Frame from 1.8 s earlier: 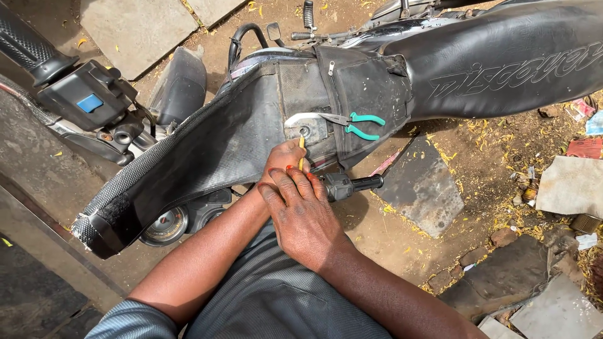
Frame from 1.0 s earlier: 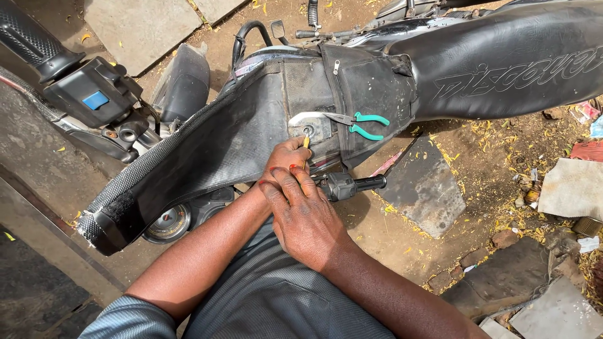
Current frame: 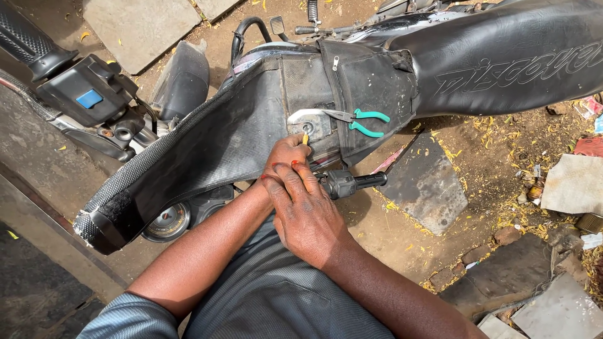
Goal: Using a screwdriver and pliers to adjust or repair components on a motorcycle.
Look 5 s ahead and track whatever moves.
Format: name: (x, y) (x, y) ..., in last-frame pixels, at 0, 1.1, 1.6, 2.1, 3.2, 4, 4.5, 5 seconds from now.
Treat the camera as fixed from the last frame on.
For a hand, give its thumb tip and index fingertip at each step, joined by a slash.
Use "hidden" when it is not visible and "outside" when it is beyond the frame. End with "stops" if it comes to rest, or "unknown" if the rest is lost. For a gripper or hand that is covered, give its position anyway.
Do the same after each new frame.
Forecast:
yellow-shafted screwdriver with green handle: (305, 149) (300, 172) (299, 160) (303, 142) (307, 170) (306, 156) (322, 149) (321, 150)
left hand: (309, 149)/(310, 145) (298, 143)/(301, 146) (284, 142)/(299, 139) (306, 141)/(305, 146) (298, 124)/(285, 127) (299, 124)/(288, 127) stops
right hand: (277, 215)/(269, 177) (202, 285)/(215, 192) (224, 219)/(235, 154) (257, 203)/(265, 166) (305, 192)/(316, 178) (299, 184)/(313, 156) (321, 163)/(330, 146) (318, 167)/(329, 146)

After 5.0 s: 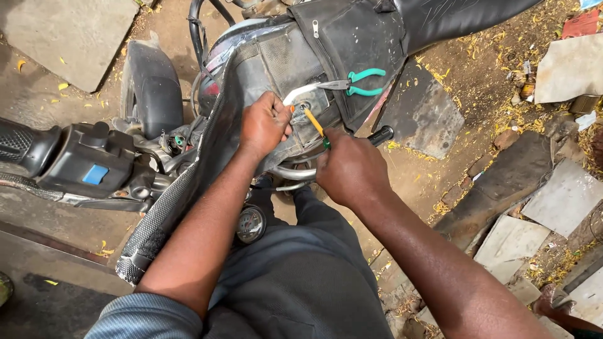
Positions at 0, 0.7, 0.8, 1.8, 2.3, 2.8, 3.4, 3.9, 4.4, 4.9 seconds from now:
yellow-shafted screwdriver with green handle: (324, 137) (328, 131) (327, 132) (329, 140) (312, 128) (325, 136) (326, 139) (324, 143) (318, 150) (316, 155)
left hand: (291, 108)/(284, 113) (295, 115)/(283, 95) (296, 118)/(285, 93) (293, 124)/(282, 94) (290, 116)/(284, 97) (288, 105)/(284, 97) (284, 99)/(284, 96) (282, 97)/(282, 93) stops
right hand: (327, 156)/(330, 130) (333, 141)/(333, 127) (332, 142)/(333, 127) (331, 146)/(335, 132) (322, 157)/(325, 149) (333, 142)/(330, 133) (335, 144)/(326, 133) (336, 145)/(325, 136) (316, 167)/(322, 145) (317, 178)/(324, 153)

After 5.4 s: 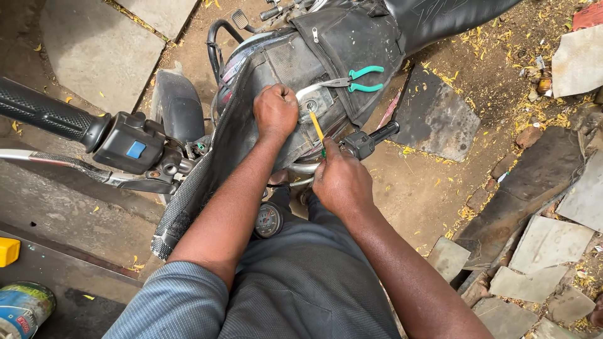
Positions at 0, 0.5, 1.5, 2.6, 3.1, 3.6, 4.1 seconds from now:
yellow-shafted screwdriver with green handle: (322, 141) (322, 143) (322, 142) (319, 140) (315, 118) stops
left hand: (288, 95)/(290, 96) (288, 95)/(290, 97) (288, 95)/(290, 96) (291, 104)/(290, 101) (317, 119)/(327, 124) (317, 120)/(323, 126) (313, 119)/(320, 126)
right hand: (324, 165)/(330, 143) (323, 169)/(330, 143) (323, 170)/(330, 144) (318, 166)/(327, 143) (317, 154)/(324, 131) (315, 163)/(325, 145) (281, 160)/(311, 123)

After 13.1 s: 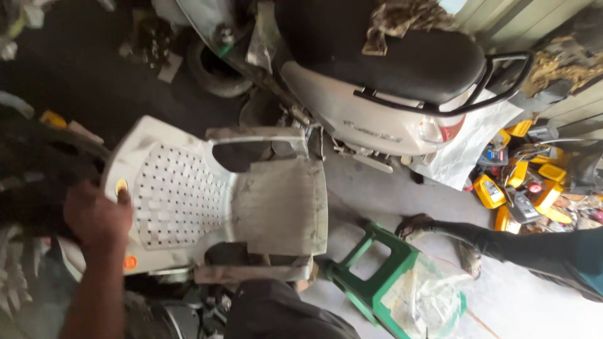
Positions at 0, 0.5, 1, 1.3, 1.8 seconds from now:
yellow-shafted screwdriver with green handle: hidden (411, 330) (398, 317) (402, 338) (448, 319)
white plastic armchair: (226, 207) (247, 194) (282, 213) (297, 180) (305, 176)
left hand: (133, 194)/(100, 188) (157, 194)/(152, 182) (209, 220)/(199, 203) (230, 134)/(218, 131) (248, 147)/(238, 142)

